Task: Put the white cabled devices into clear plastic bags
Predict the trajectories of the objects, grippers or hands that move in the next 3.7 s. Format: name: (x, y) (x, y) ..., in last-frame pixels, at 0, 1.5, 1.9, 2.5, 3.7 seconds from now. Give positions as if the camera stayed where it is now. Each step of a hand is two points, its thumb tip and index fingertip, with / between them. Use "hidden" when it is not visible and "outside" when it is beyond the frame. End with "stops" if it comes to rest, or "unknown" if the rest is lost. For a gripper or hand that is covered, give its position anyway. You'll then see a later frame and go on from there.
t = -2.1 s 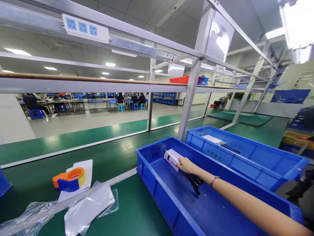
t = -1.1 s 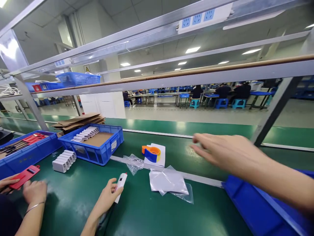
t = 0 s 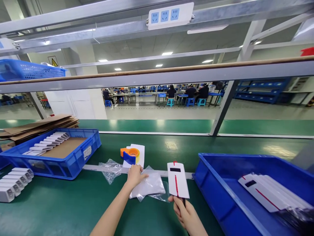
white cabled device with red stripe: (178, 180) (168, 163) (172, 173) (169, 185) (176, 184)
clear plastic bag: (147, 184) (142, 188) (139, 195) (147, 217) (158, 207)
left hand: (147, 175)/(144, 173) (138, 180)/(138, 189) (140, 181)/(137, 190) (153, 197)/(152, 204) (153, 203)/(152, 210)
right hand: (171, 193)/(171, 203) (158, 171)/(156, 177) (160, 181)/(155, 189) (157, 204)/(161, 219) (163, 202)/(166, 212)

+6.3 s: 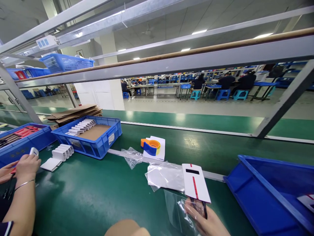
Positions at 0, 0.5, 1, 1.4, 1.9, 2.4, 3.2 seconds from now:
white cabled device with red stripe: (195, 183) (192, 182) (188, 182) (185, 182) (186, 182) (186, 182) (184, 185)
clear plastic bag: (178, 211) (175, 210) (171, 209) (177, 219) (175, 219) (174, 224) (171, 221)

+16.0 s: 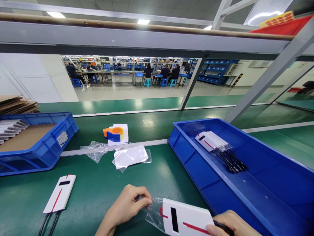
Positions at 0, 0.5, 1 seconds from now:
clear plastic bag: (155, 214) (155, 213) (156, 203)
left hand: (150, 200)/(153, 209) (152, 199)/(154, 207) (149, 190)/(151, 200)

